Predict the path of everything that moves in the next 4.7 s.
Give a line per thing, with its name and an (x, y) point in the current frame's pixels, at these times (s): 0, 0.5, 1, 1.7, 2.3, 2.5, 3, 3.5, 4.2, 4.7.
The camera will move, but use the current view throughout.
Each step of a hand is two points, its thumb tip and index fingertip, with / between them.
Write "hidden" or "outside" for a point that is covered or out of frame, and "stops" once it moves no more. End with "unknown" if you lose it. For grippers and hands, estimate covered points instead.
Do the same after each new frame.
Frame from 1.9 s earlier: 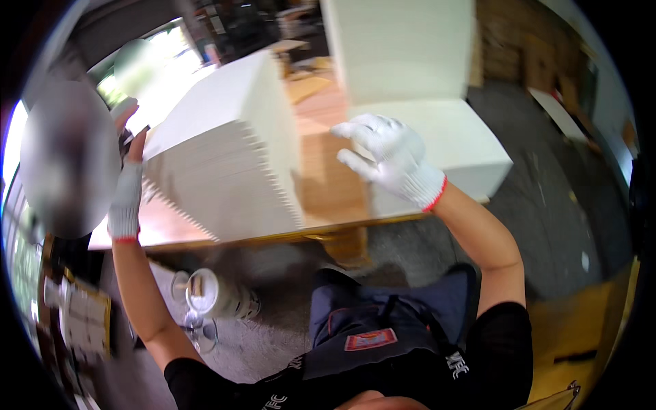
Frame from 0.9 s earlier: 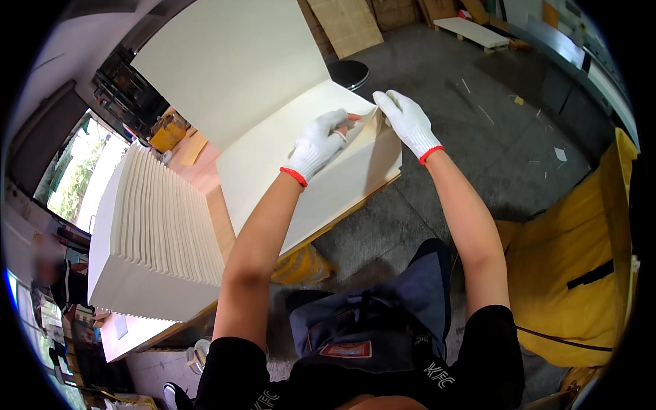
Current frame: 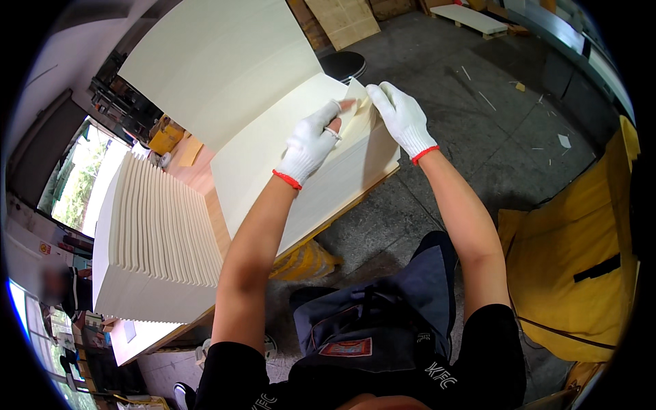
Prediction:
left hand: (344, 120)/(350, 105) (352, 130)/(351, 115) (355, 133)/(350, 118) (355, 132)/(349, 118) (354, 132)/(349, 120) (354, 131)/(348, 117) (355, 133)/(350, 118) (351, 129)/(351, 114) (353, 129)/(353, 116) (358, 133)/(352, 119)

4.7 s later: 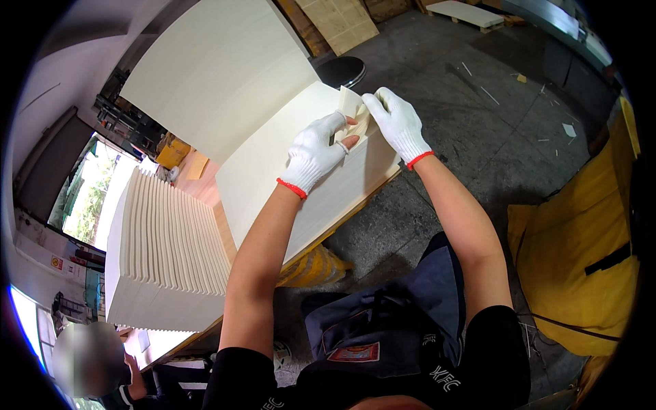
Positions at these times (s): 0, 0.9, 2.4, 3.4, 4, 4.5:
batch of white paper sheets: (277, 153) (278, 151) (152, 119) (130, 228) (122, 238) (124, 238)
left hand: (356, 138)/(349, 125) (349, 143)/(355, 119) (93, 166)/(96, 152) (106, 290)/(106, 286) (116, 305)/(112, 297) (116, 305)/(112, 297)
right hand: (366, 95)/(377, 108) (370, 92)/(376, 102) (222, 162)/(186, 141) (129, 217)/(149, 194) (128, 262)/(127, 247) (128, 262)/(127, 247)

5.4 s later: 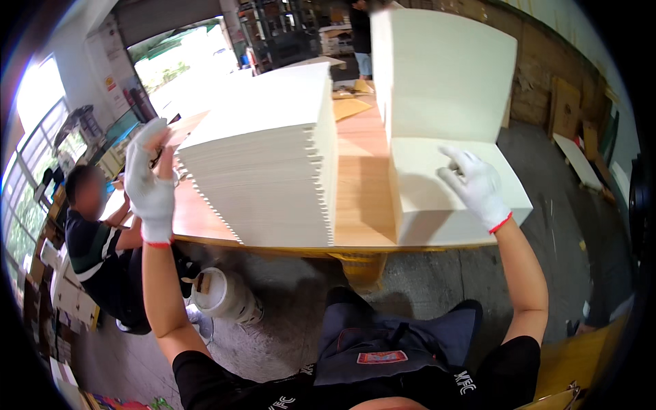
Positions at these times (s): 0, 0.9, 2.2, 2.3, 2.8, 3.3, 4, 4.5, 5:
batch of white paper sheets: (451, 174) (438, 166) (441, 169) stops
left hand: (177, 148)/(171, 124) (498, 189)/(503, 184) (507, 202)/(508, 190) stops
right hand: (445, 174)/(449, 148) (527, 178)/(521, 190) (530, 185)/(524, 197) stops

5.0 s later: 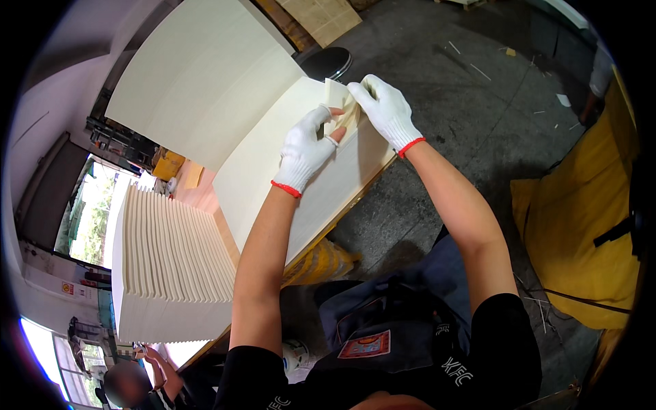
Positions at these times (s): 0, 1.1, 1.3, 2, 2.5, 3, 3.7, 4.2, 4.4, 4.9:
batch of white paper sheets: (271, 153) (270, 154) (269, 154) (271, 153) (274, 152) (162, 182) (130, 182) (148, 117) (106, 168) (129, 243)
left hand: (339, 129)/(338, 114) (339, 129)/(340, 112) (330, 125)/(335, 105) (343, 128)/(342, 112) (325, 138)/(329, 108) (129, 183)/(131, 181) (110, 216)/(109, 214) (89, 260)/(48, 247) (69, 305)/(61, 283) (111, 311)/(111, 303)
right hand: (351, 85)/(365, 100) (355, 86)/(364, 100) (364, 96)/(381, 101) (357, 84)/(370, 99) (377, 73)/(386, 78) (249, 247)/(246, 202) (202, 232)/(182, 187) (180, 101)/(189, 31) (94, 151)/(88, 95) (120, 240)/(130, 216)

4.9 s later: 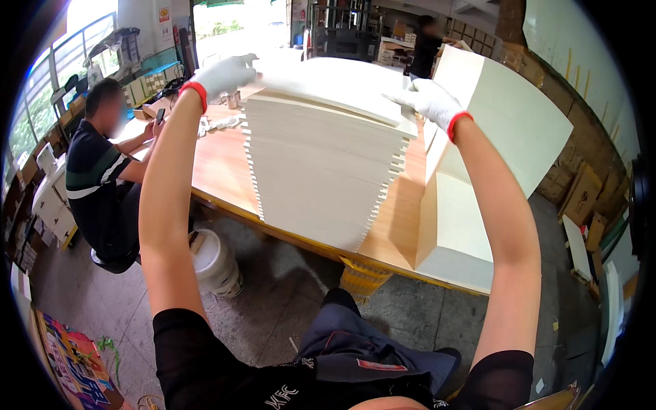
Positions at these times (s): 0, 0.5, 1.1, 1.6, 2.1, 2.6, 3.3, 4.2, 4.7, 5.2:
batch of white paper sheets: (461, 220) (461, 220) (461, 220) (461, 220) (461, 220) (461, 220) (456, 209) stops
left hand: (253, 72)/(254, 69) (247, 100)/(251, 87) (249, 100)/(249, 88) (244, 104)/(245, 92) (241, 74)/(242, 43) (460, 255)/(479, 246) (509, 249)/(514, 248) (510, 263)/(513, 253) (515, 252)/(520, 247) (516, 252)/(521, 248)
right hand: (387, 88)/(405, 95) (392, 128)/(398, 118) (393, 130)/(396, 119) (392, 131)/(396, 122) (418, 180)/(428, 153) (521, 263)/(527, 271) (538, 251)/(526, 258) stops

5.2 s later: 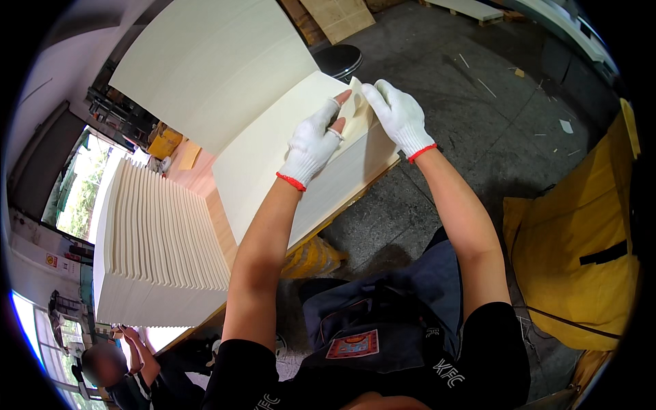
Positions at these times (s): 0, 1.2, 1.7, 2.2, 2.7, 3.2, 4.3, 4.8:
left hand: (344, 119)/(348, 106) (355, 129)/(348, 114) (345, 120)/(349, 109) (355, 129)/(351, 116) (356, 132)/(349, 117) (341, 119)/(349, 101) (347, 122)/(350, 110) (357, 130)/(351, 114)

